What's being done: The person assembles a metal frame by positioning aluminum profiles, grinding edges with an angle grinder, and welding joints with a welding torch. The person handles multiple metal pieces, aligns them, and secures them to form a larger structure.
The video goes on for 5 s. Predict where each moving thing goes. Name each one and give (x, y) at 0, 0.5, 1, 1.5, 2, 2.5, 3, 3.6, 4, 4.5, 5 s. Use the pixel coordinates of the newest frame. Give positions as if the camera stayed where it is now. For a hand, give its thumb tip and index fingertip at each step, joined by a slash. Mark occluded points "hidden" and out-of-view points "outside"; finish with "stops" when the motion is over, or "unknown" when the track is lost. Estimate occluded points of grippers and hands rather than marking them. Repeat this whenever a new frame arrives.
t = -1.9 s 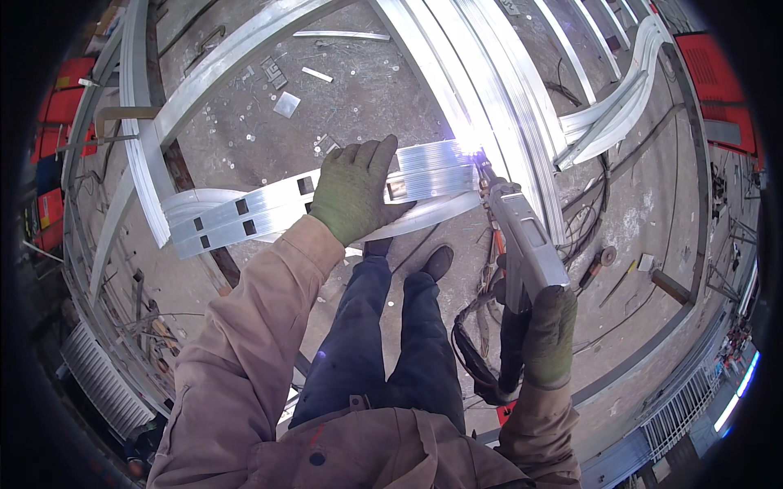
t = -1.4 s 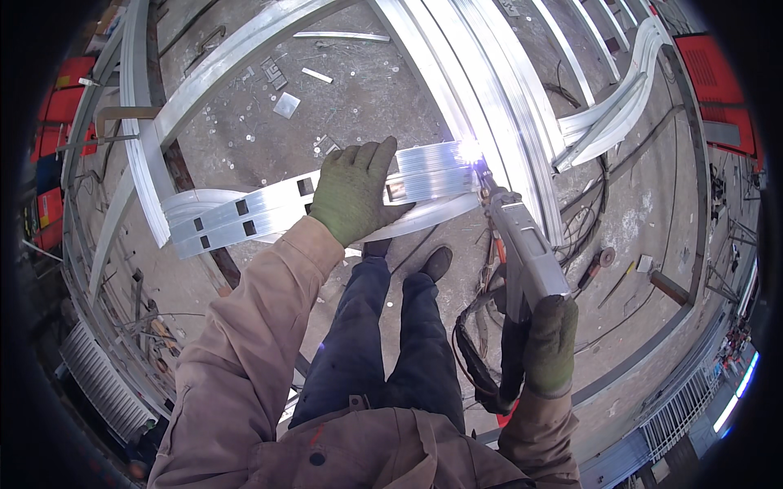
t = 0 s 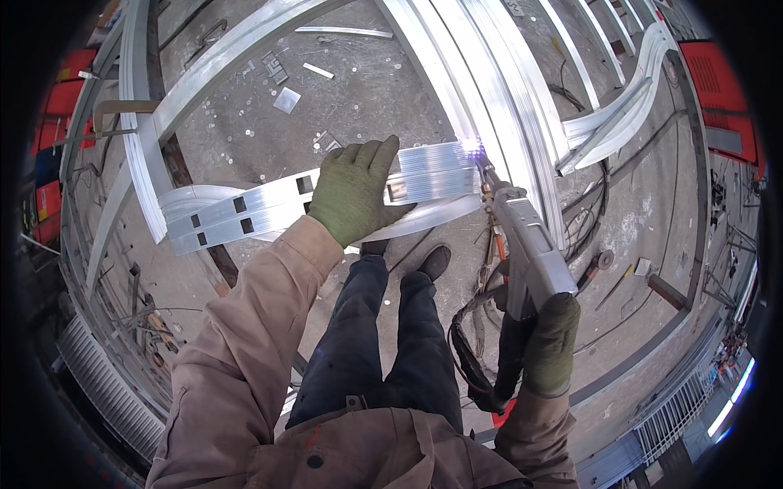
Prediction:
handheld welding torch: (530, 247) (530, 260) (537, 257) (530, 245) (532, 252) (542, 264) (533, 245) (529, 244) (530, 263) (537, 259) (532, 247)
right hand: (562, 292)/(523, 264) (556, 306)/(522, 279) (574, 307)/(528, 272) (564, 293)/(526, 260) (566, 297)/(523, 266) (580, 313)/(533, 276) (568, 297)/(527, 261) (563, 291)/(520, 262) (565, 311)/(519, 282) (574, 311)/(530, 270) (564, 298)/(526, 261)

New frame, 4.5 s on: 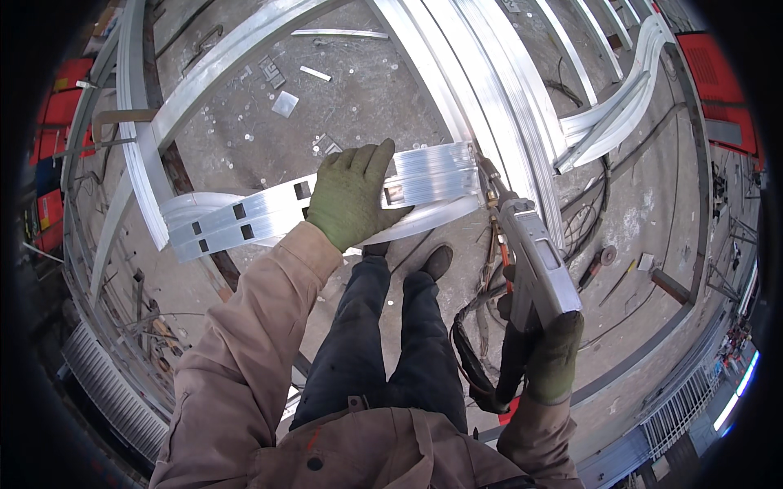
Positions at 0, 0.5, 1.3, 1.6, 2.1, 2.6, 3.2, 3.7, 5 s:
handheld welding torch: (536, 260) (530, 248) (537, 275) (537, 262) (528, 249) (527, 252) (538, 268) (529, 249) (561, 336)
right hand: (572, 314)/(529, 271) (563, 300)/(525, 263) (571, 323)/(530, 287) (571, 314)/(529, 276) (561, 298)/(523, 263) (560, 300)/(518, 272) (573, 317)/(527, 282) (560, 297)/(520, 263) (577, 396)/(541, 333)

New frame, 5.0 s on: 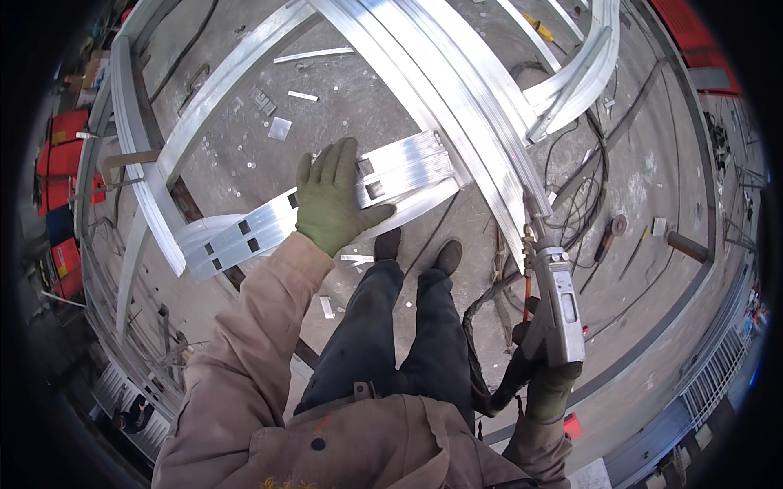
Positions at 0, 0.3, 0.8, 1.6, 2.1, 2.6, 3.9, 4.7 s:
aluminum profile with square holes: (321, 205) (312, 205) (217, 391) (163, 439) (186, 445) (204, 465) (237, 456) (516, 374)
handheld welding torch: (557, 300) (571, 346) (552, 427) (523, 431) (522, 420) (514, 428) (495, 432) (568, 434)
left hand: (384, 208)/(349, 140) (373, 217)/(337, 155) (139, 431)/(301, 351) (72, 388)/(264, 461) (88, 389)/(280, 467) (100, 416)/(311, 482) (134, 429)/(314, 457) (525, 386)/(497, 374)
right hand: (578, 357)/(540, 302) (579, 415)/(554, 344) (531, 485)/(542, 414) (500, 482)/(534, 417) (502, 474)/(527, 409) (491, 478)/(529, 414) (468, 469)/(515, 425) (555, 455)/(567, 430)

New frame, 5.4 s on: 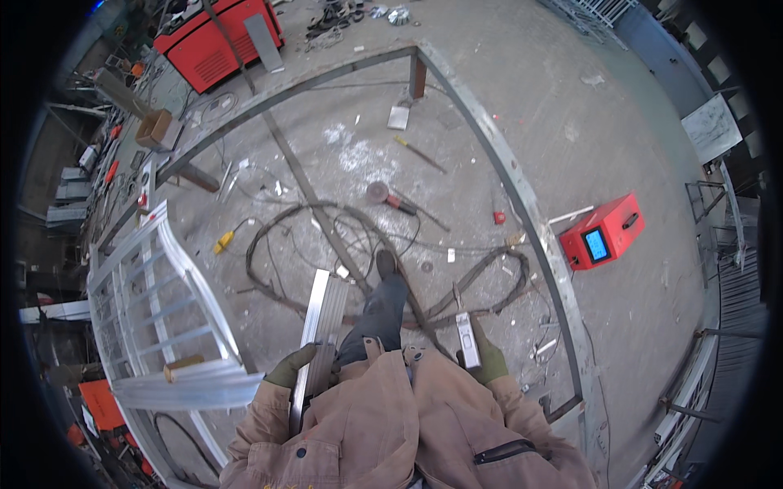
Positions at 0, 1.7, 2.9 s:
aluminum profile with square holes: (316, 346) (391, 24) outside
handheld welding torch: (467, 339) (492, 121) (480, 53)
left hand: (308, 344)/(331, 351) (375, 10)/(405, 37) outside/(382, 3)
right hand: (460, 356)/(477, 315) (491, 125)/(500, 117) (464, 52)/(481, 54)

